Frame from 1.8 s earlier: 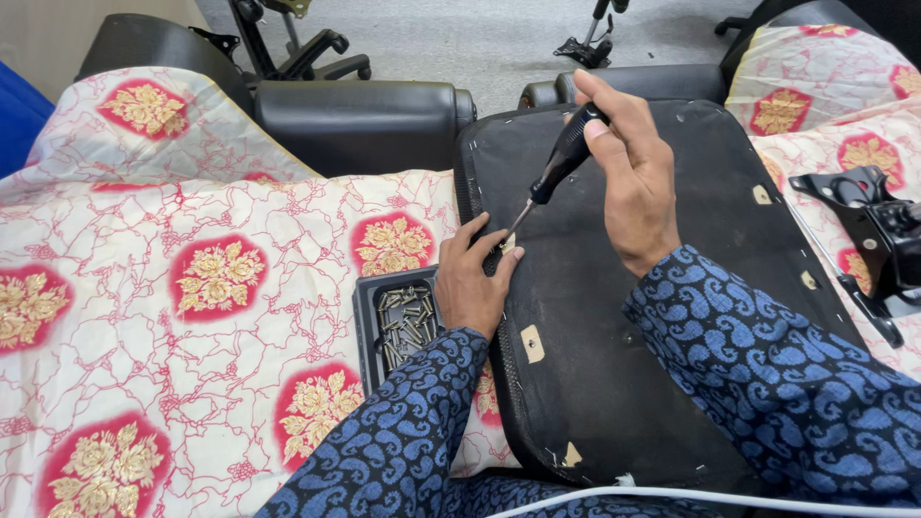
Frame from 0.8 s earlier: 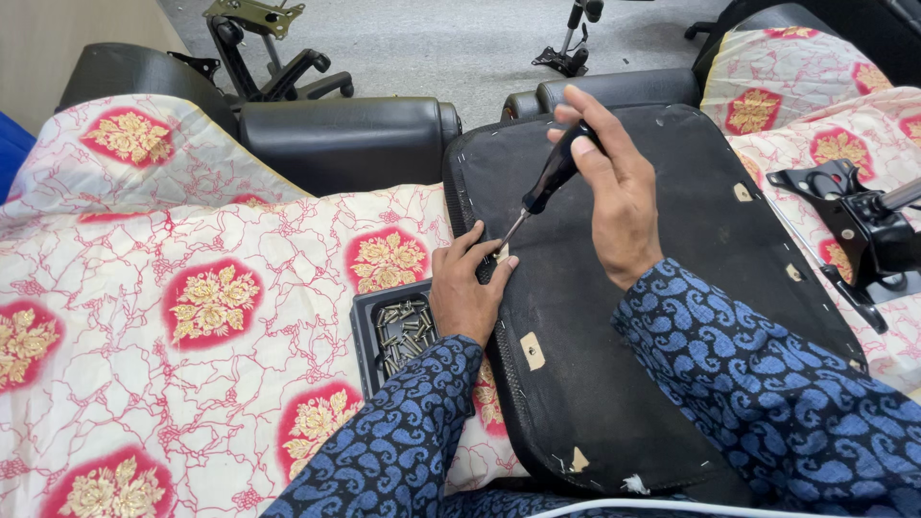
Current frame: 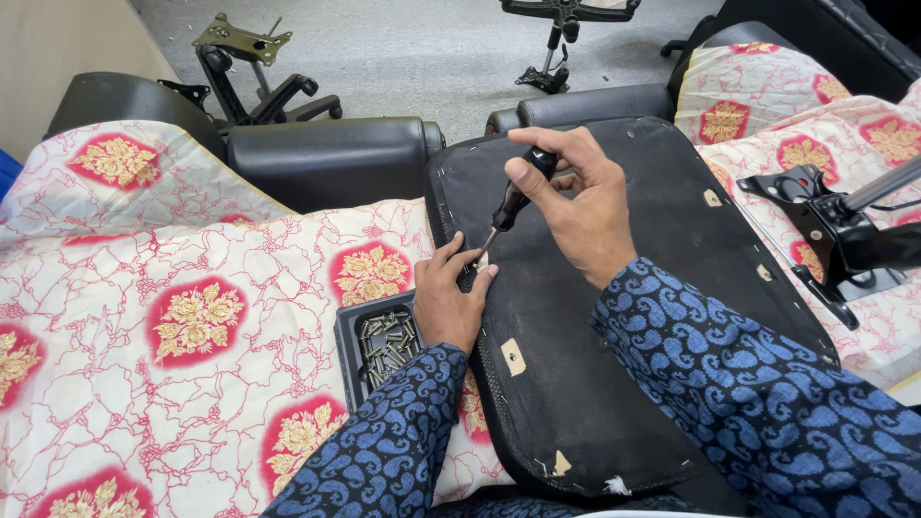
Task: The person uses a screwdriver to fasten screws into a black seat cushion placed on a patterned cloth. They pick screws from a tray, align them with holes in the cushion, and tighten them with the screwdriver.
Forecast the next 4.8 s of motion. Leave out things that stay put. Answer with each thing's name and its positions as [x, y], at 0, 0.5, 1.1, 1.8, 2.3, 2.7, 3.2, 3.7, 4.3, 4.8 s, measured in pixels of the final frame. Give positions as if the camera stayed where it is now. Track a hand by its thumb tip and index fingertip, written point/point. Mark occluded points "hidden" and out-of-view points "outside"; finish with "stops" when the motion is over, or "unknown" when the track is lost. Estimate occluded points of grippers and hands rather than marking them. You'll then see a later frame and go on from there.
right hand: [516, 165]/[514, 133] [528, 160]/[520, 131] [529, 151]/[532, 104] [502, 164]/[497, 141] [508, 158]/[504, 133] [528, 153]/[528, 111] [514, 145]/[511, 111] [517, 157]/[518, 118] [512, 153]/[508, 122] [506, 155]/[505, 133]

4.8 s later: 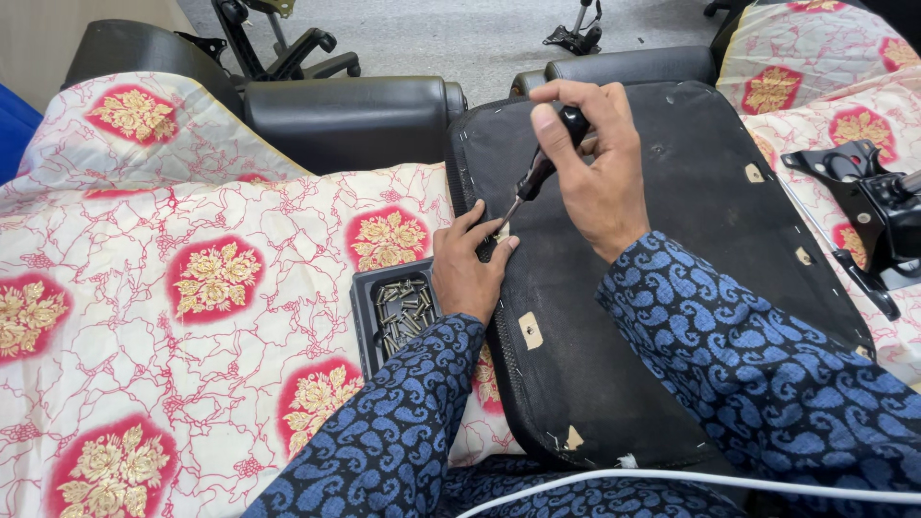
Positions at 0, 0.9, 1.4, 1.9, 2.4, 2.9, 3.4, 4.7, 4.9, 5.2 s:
black-handled screwdriver: [535, 177] [517, 166] [517, 162] [521, 168] [524, 174] [667, 205] [631, 234] [580, 258] stops
left hand: [515, 243]/[500, 224] [516, 243]/[499, 225] [516, 243]/[499, 226] [517, 243]/[501, 225] [516, 242]/[500, 225] [512, 244]/[495, 222] [507, 251]/[492, 225] [402, 386]/[393, 337] [408, 379]/[398, 344] [410, 370]/[403, 349]
right hand: [537, 116]/[537, 92] [510, 116]/[507, 74] [530, 114]/[523, 61] [538, 124]/[530, 79] [520, 140]/[524, 100] [735, 193]/[748, 200] [645, 265]/[668, 248] [425, 369]/[412, 330] [422, 367]/[421, 342] [429, 362]/[435, 353]

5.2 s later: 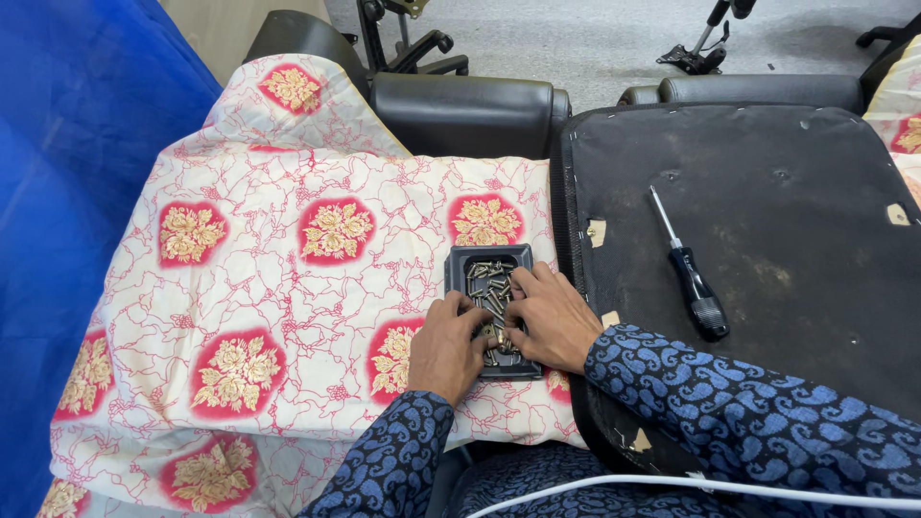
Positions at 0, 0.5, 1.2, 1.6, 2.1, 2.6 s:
left hand: [493, 342]/[489, 321] [492, 325]/[487, 318] [510, 345]/[507, 319] [513, 334]/[500, 329] [508, 332]/[499, 324] [507, 325]/[501, 320]
right hand: [511, 338]/[518, 331] [511, 326]/[521, 310] [534, 284]/[527, 278] [524, 294]/[520, 280] [517, 319]/[519, 313] [519, 317]/[521, 310]

